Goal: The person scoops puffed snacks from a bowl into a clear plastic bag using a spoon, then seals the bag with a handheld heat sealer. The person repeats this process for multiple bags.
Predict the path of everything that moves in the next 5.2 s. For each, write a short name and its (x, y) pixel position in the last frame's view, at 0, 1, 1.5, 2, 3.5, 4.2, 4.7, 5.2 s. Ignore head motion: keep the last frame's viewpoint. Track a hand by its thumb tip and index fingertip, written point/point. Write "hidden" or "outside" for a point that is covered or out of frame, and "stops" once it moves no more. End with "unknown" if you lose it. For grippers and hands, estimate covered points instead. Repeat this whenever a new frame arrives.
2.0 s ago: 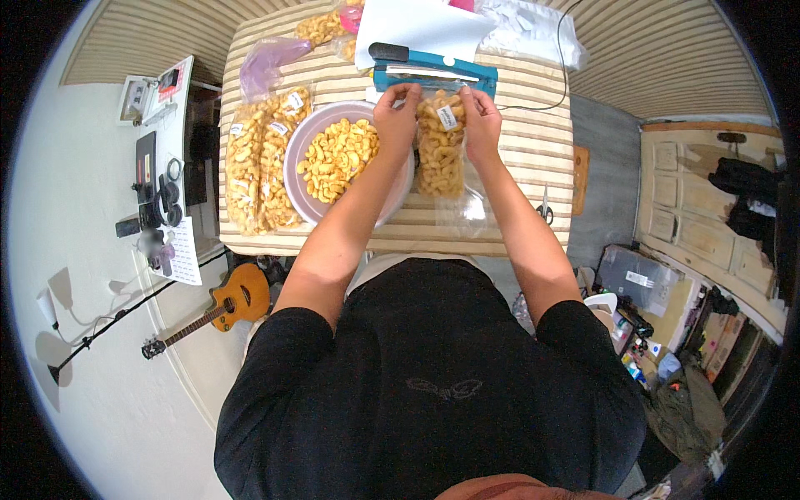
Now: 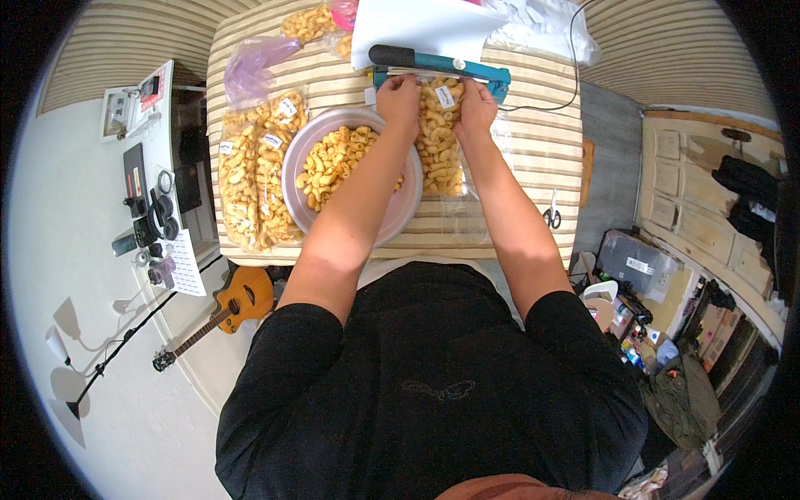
left hand: (409, 72)/(411, 81) (411, 70)/(411, 78) (414, 70)/(413, 78) (410, 72)/(409, 77) (409, 75)/(396, 79) stops
right hand: (465, 78)/(460, 80) (500, 70)/(504, 66) (416, 43)/(416, 41) (415, 46)/(412, 44) (405, 54)/(406, 42) (407, 54)/(406, 42) (468, 58)/(483, 48) (422, 119)/(456, 109)

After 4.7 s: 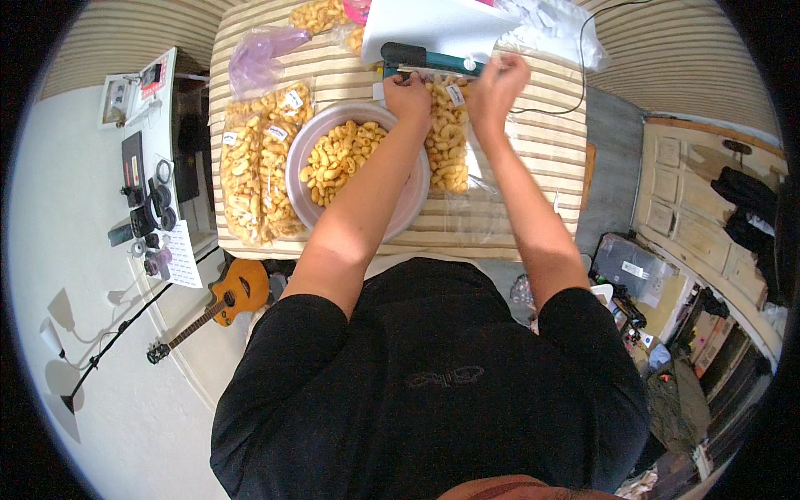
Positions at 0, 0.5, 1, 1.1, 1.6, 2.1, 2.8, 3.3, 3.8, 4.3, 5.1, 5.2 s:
large labeled bag of puffed snacks: (449, 132) (446, 132) (448, 132) (450, 134) (462, 163) (343, 179) (241, 185) stops
small labeled bag of puffed snacks: (244, 211) (244, 211) (244, 211) (244, 211) (244, 211) (244, 211) (222, 205) (243, 204) (234, 209) (230, 223) stops
metal spoon: (475, 179) (475, 179) (475, 179) (475, 179) (475, 179) (475, 179) (475, 179) (475, 179) (475, 179) (457, 164) (468, 155) (492, 153)
left hand: (416, 73)/(404, 77) (411, 74)/(399, 76) (401, 87)/(390, 82) (400, 92)/(390, 86) (456, 191)/(430, 142) (362, 223)/(310, 177) (224, 219)/(211, 201) (244, 215)/(226, 193) (214, 205)/(200, 205) (385, 226)/(392, 218) (458, 241)/(463, 227) (459, 243)/(463, 228)
right hand: (481, 61)/(496, 53) (430, 120)/(464, 111) (429, 121)/(471, 109) (431, 126)/(473, 111) (450, 166)/(483, 143) (345, 193)/(370, 152) (276, 259)/(280, 252) (279, 274)/(282, 266) (430, 190)/(431, 187) (472, 176)/(471, 163) (477, 169)/(479, 158) (493, 173)/(495, 164)

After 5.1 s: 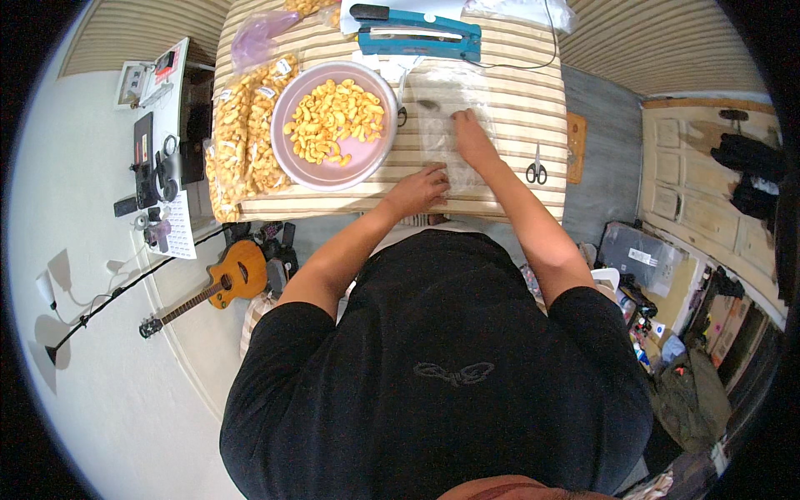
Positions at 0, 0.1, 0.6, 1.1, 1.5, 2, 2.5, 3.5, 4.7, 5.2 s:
metal spoon: (444, 112) (466, 107) (483, 118) (503, 132) (476, 111) (464, 108) (498, 134) (505, 123) (350, 124) (332, 113)
clear plastic bag: (450, 131) (450, 131) (454, 135) (452, 125) (436, 121) (420, 132) (447, 137) (355, 147) (279, 178) (284, 176)
left hand: (442, 202)/(446, 188) (441, 204)/(446, 188) (444, 204)/(446, 187) (454, 176)/(450, 168) (443, 162)/(429, 156) (417, 153)/(408, 140) (464, 183)/(470, 169) (344, 135)/(334, 118) (297, 167)/(287, 143) (290, 187)/(301, 174)
right hand: (455, 129)/(456, 118) (470, 130)/(473, 122) (469, 173)/(486, 172) (477, 143)/(484, 151) (444, 144)/(462, 140) (446, 153)/(461, 139) (469, 150)/(484, 145) (491, 141)/(501, 140) (336, 160)/(352, 158) (340, 155)/(352, 148)

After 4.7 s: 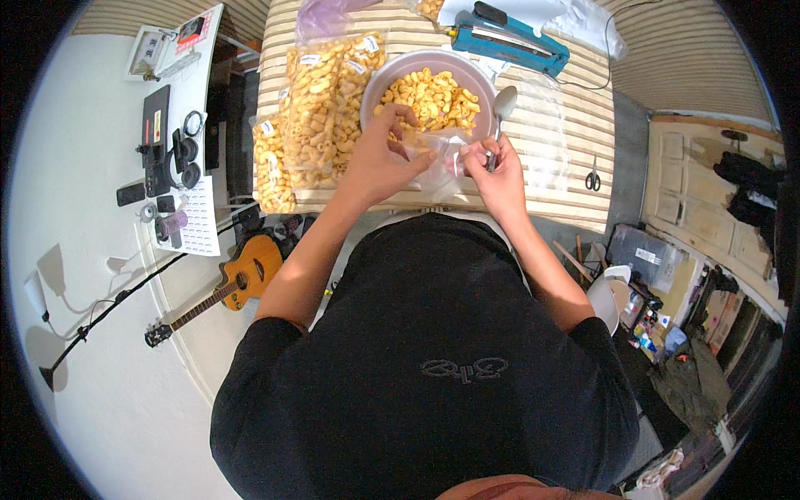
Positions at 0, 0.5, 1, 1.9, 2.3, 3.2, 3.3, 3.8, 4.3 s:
metal spoon: (500, 120) (476, 105) (463, 97) (435, 107) (442, 105) (439, 96) (436, 100) (437, 108) (443, 104)
clear plastic bag: (436, 162) (444, 161) (455, 166) (439, 166) (438, 161) (430, 151) stops
left hand: (421, 153)/(411, 124) (414, 174)/(431, 161) (429, 176)/(445, 154) (420, 176)/(434, 139) (419, 172)/(433, 137) (417, 169)/(426, 133) (417, 169)/(426, 132) (419, 170)/(428, 131) (418, 168)/(420, 133)
right hand: (461, 152)/(478, 152) (465, 148)/(477, 142) (479, 109)/(483, 109) (455, 106)/(445, 101) (466, 102)/(456, 98) (449, 101)/(447, 101) (447, 105)/(443, 103) (456, 104)/(446, 101) (474, 104)/(455, 94)

